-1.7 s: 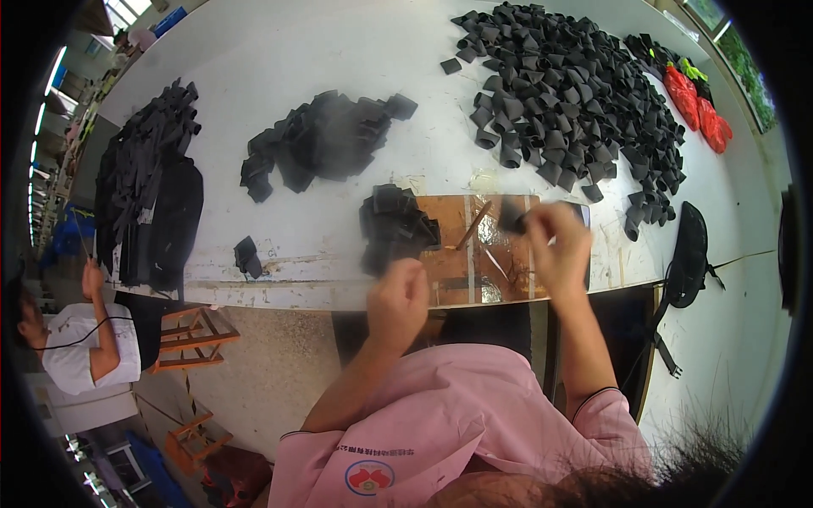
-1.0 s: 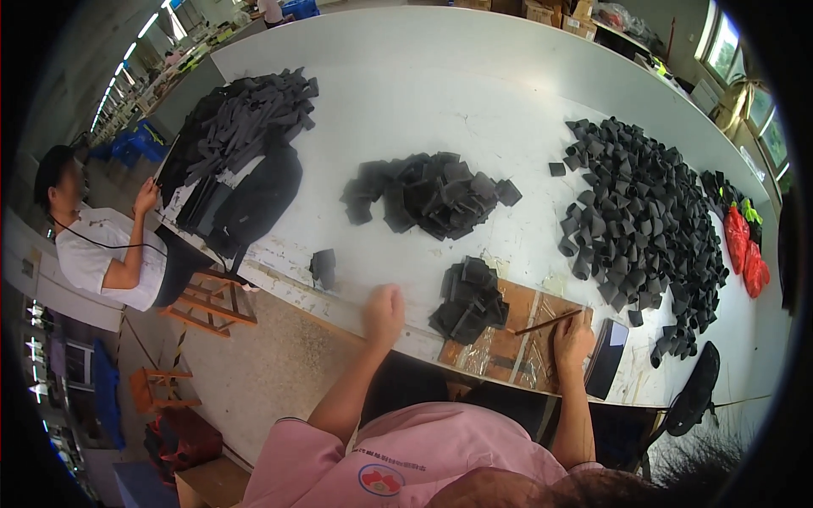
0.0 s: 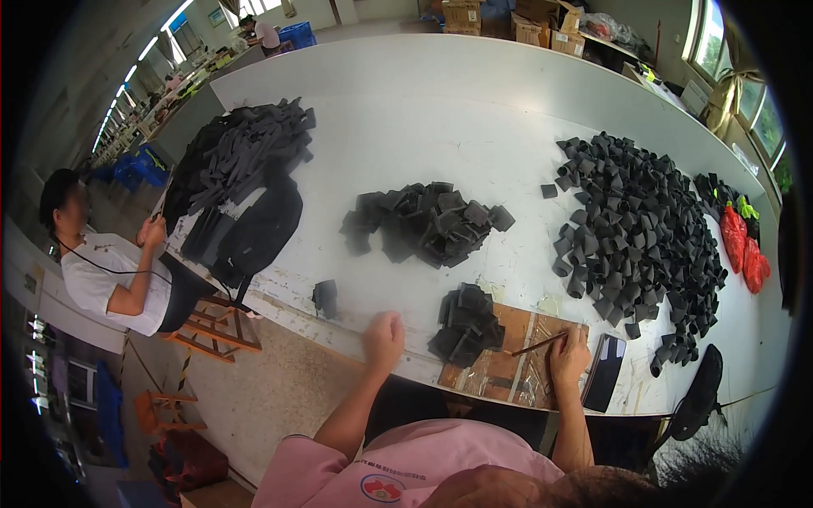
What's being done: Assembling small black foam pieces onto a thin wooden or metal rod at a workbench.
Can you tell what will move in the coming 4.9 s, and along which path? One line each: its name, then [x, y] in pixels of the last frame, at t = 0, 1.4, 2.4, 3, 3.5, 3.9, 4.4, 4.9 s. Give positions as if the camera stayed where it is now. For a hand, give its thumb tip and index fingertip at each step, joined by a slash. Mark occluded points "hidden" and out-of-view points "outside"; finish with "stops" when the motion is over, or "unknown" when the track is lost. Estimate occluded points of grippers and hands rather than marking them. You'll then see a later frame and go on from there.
right hand: [564, 338]/[566, 332] [565, 336]/[567, 334] [563, 334]/[564, 331] [563, 335]/[565, 335] [556, 352]/[559, 350] [523, 361]/[511, 363] [516, 363]/[514, 360] [515, 372]/[518, 367]

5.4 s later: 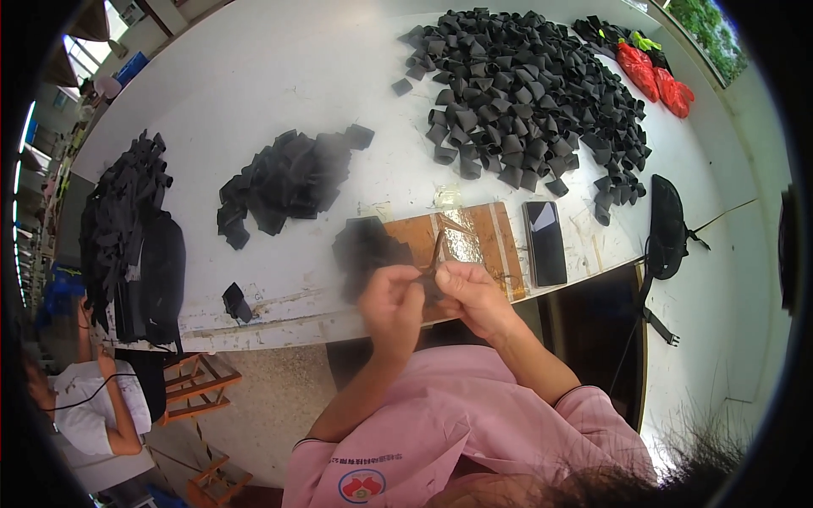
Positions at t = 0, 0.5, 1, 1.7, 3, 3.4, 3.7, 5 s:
small black foam loop: [429, 287] [435, 249] [418, 242] [414, 240] [422, 235] hidden hidden hidden
left hand: [409, 279]/[408, 271] [419, 248]/[412, 223] [394, 233]/[396, 225] [420, 245]/[418, 240] [393, 244]/[402, 239] [360, 245]/[352, 232] [355, 240]/[351, 230] [414, 315]/[415, 315]
right hand: [442, 271]/[442, 288] [442, 223]/[440, 245] [434, 258]/[448, 232] [438, 247]/[445, 235] [447, 240]/[452, 236] [477, 214]/[465, 221] [453, 274]/[449, 281] [432, 300]/[424, 286]

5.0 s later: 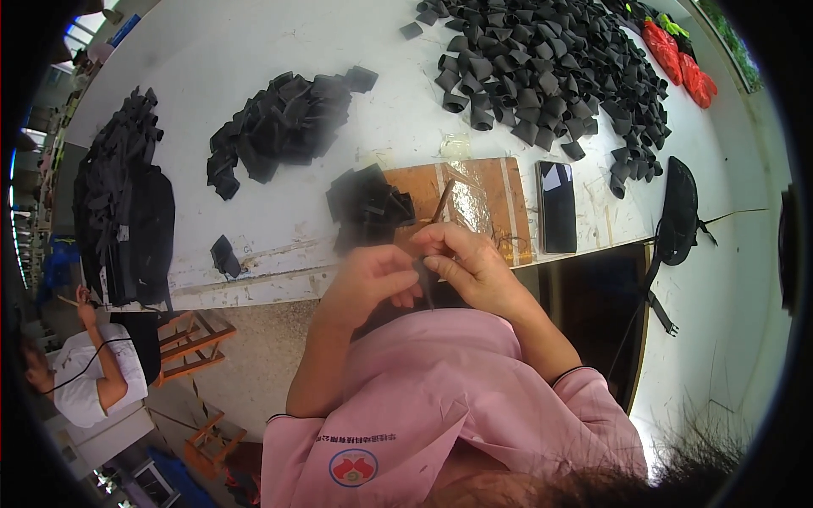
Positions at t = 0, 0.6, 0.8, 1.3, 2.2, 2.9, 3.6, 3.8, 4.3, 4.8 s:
small black foam loop: [426, 277] [427, 260] [429, 264] [434, 242] [439, 203] [448, 193] [424, 195] [567, 57] hidden hidden
left hand: [413, 274]/[415, 273] [423, 264]/[422, 262] [420, 267]/[417, 265] [422, 259]/[411, 245] [410, 192]/[416, 175] [428, 187]/[432, 170] [390, 189]/[397, 180] [384, 194]/[383, 189] [390, 218]/[386, 217] [386, 220]/[389, 213]
right hand: [434, 258]/[426, 242] [430, 278]/[436, 260] [442, 263]/[444, 255] [448, 250]/[451, 243] [447, 169]/[448, 201] [440, 217]/[461, 182] [453, 198]/[456, 192] [523, 123]/[504, 127] [440, 248]/[434, 254] [427, 253]/[426, 262]

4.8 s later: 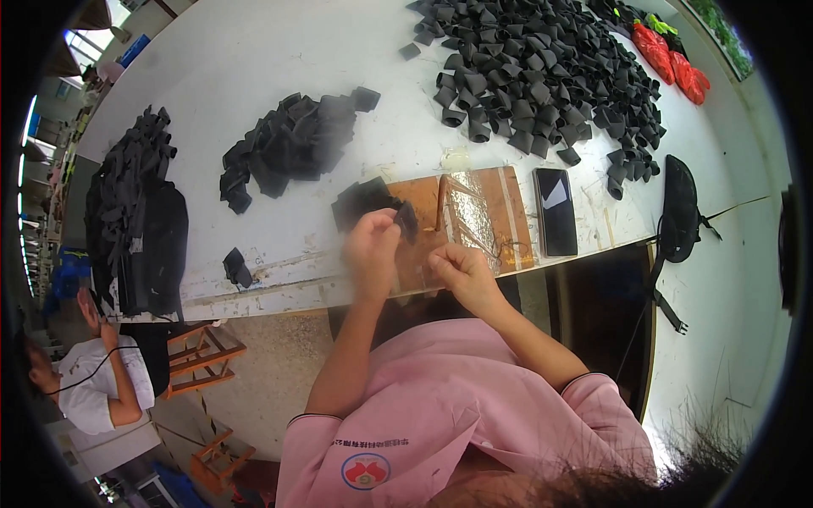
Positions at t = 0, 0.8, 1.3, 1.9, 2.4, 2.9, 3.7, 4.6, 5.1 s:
small black foam loop: [405, 222] [434, 261] [435, 254] [433, 262] [431, 250] [432, 252] [432, 201] [439, 192] [445, 193]
left hand: [391, 228]/[394, 222] [403, 258]/[402, 255] [427, 264]/[426, 259] [407, 276]/[411, 258] [414, 266]/[413, 260] [411, 245]/[409, 234] [408, 199]/[412, 171] [445, 196]/[427, 183] [433, 194]/[420, 185]
right hand: [431, 258]/[430, 267] [437, 268]/[440, 266] [439, 273]/[449, 258] [428, 294]/[447, 273] [435, 279]/[437, 262] [449, 246]/[449, 251] [443, 170]/[446, 194] [436, 202]/[455, 200] [439, 226]/[461, 211]

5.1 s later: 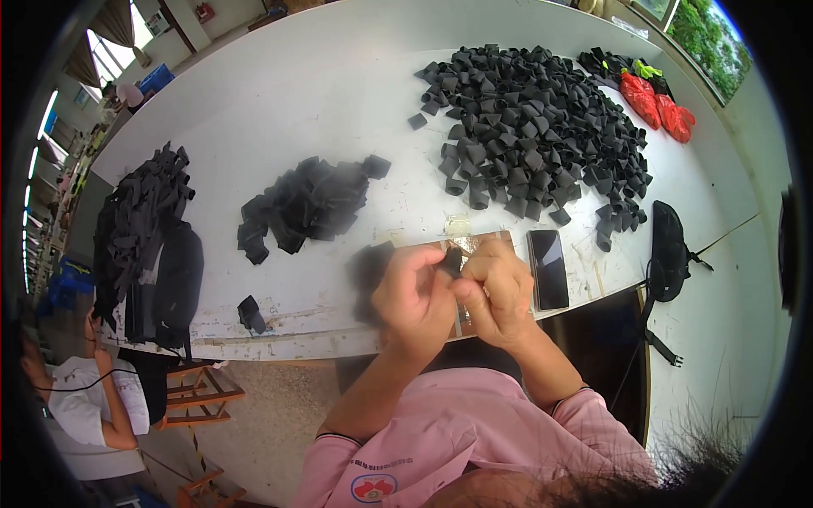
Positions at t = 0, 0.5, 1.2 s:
small black foam loop: [451, 260] [413, 273] [439, 288]
left hand: [441, 260]/[431, 254] [405, 265]/[402, 258] [429, 272]/[428, 275]
right hand: [446, 287]/[465, 275] [428, 306]/[431, 296] [456, 266]/[451, 276]

